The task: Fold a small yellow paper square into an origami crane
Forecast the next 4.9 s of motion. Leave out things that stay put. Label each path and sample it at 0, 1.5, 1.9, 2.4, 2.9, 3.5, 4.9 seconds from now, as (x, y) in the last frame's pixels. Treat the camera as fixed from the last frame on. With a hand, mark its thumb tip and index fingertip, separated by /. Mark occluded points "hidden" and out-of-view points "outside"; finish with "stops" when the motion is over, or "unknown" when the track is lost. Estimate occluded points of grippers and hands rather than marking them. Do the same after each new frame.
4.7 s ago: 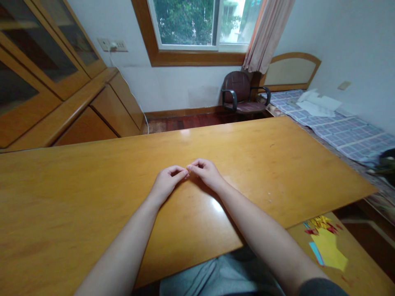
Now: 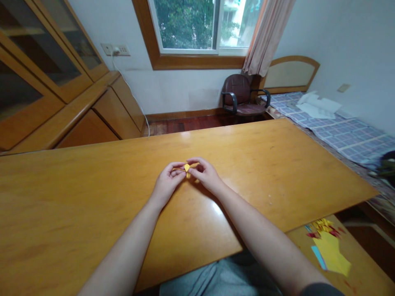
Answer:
left hand: (187, 173)/(184, 166) (186, 174)/(188, 172) (185, 173)/(186, 172) (186, 173)/(187, 173) (185, 171)/(184, 171) (186, 174)/(188, 172) (185, 170)/(182, 170)

